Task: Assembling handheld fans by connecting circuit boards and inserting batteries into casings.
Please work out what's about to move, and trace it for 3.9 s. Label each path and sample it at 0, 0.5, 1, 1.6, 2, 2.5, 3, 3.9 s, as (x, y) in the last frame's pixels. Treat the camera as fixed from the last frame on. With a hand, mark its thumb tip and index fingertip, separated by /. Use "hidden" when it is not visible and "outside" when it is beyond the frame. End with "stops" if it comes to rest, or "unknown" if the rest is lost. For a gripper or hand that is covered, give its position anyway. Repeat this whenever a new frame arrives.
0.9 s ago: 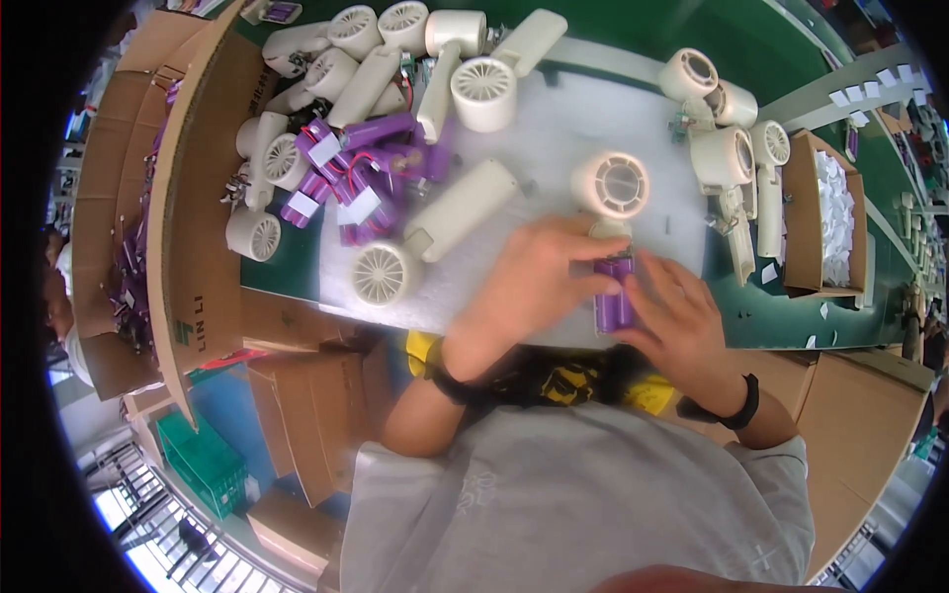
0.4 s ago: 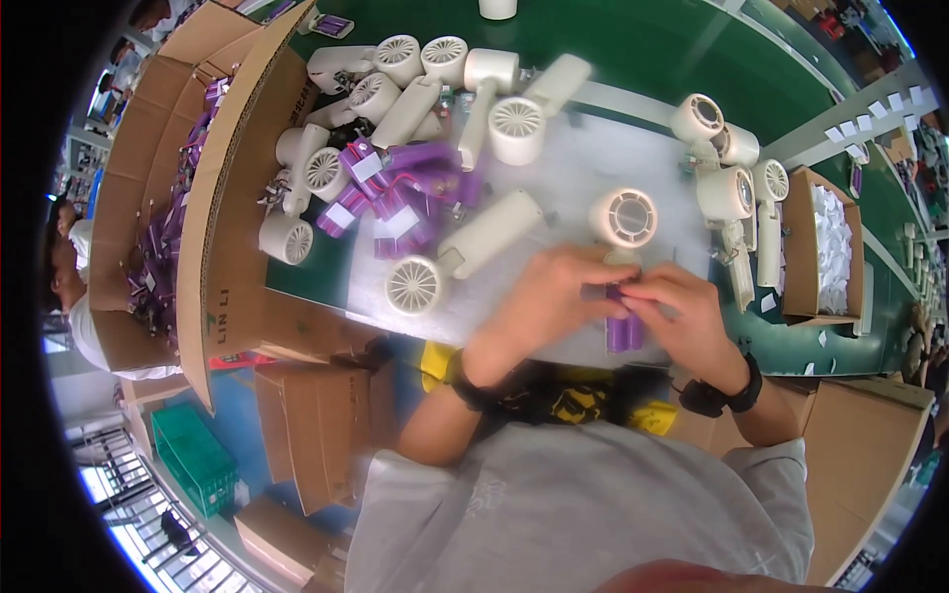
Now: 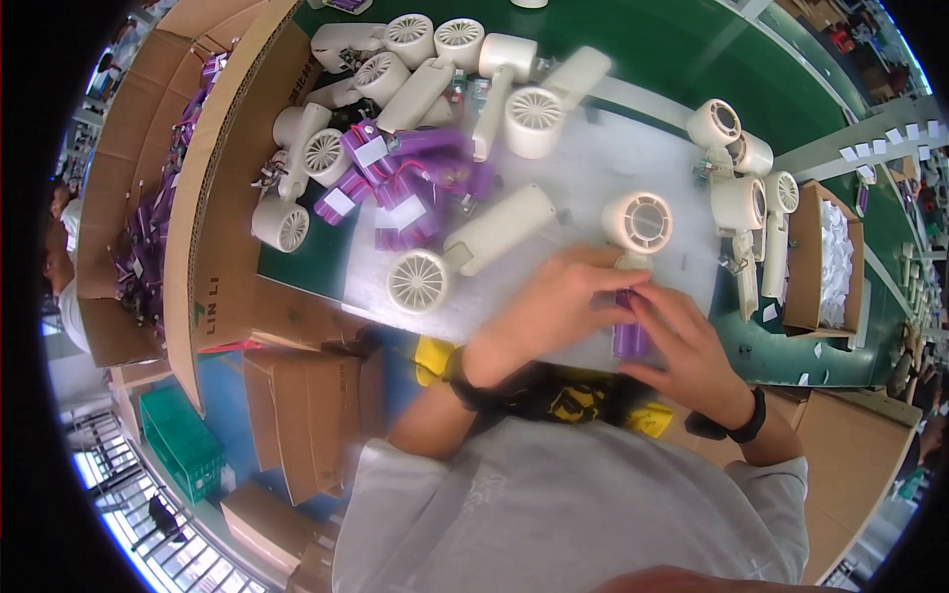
white handheld fan with purple battery: (635, 268) (662, 151) (711, 35) stops
white handheld fan casing: (474, 245) (474, 245) (474, 245) (461, 275) (599, 260) (630, 247) (638, 255) (628, 261)
purple battery pack with white label: (406, 215) (406, 215) (406, 215) (406, 211) (417, 236) (566, 294) (689, 282) (633, 311)
small green circuit board: hidden hidden hidden hidden hidden hidden (604, 270) (593, 288)
left hand: (621, 319)/(648, 272) (611, 300)/(621, 261) (431, 262)/(421, 233) (411, 192)/(406, 159) (393, 209)/(395, 195) (549, 285)/(556, 265) (613, 287)/(623, 253) (585, 302)/(604, 277)
right hand: (628, 364)/(634, 305) (648, 255)/(666, 202) (602, 278)/(590, 245) (524, 272)/(494, 229) (643, 297)/(626, 270) (643, 313)/(646, 286) (644, 292)/(663, 265) (619, 292)/(626, 289)

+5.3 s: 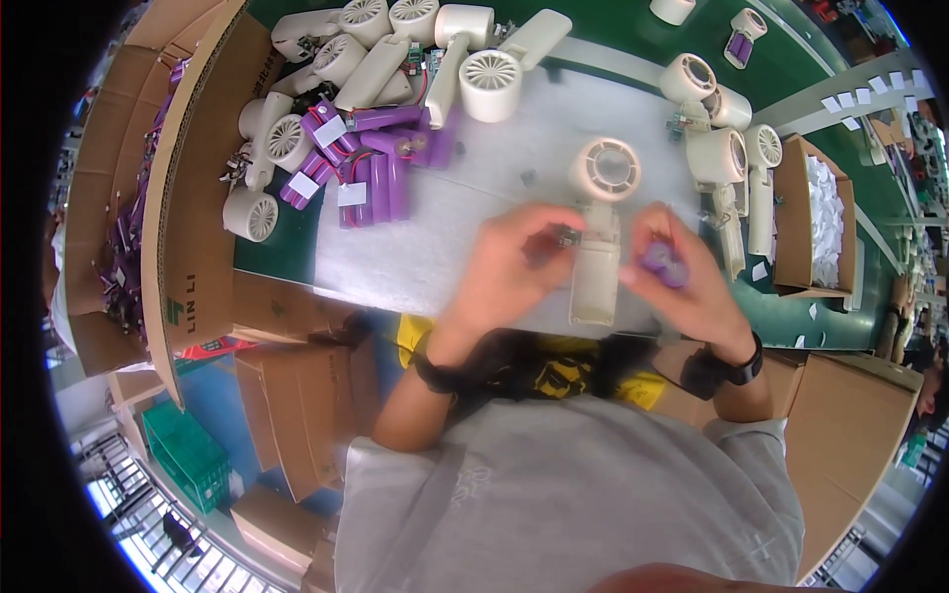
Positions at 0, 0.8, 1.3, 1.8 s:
white handheld fan casing: (601, 231) (604, 247) stops
purple battery pack with white label: (664, 265) (650, 271) (641, 277) (649, 278)
small green circuit board: (565, 237) (584, 252) (578, 245) (573, 254)
left hand: (567, 257)/(578, 227) (584, 271)/(591, 256) (576, 267)/(588, 251) (571, 284)/(589, 231)
right hand: (625, 266)/(636, 251) (609, 265)/(609, 257) (604, 267)/(603, 259) (606, 278)/(599, 263)

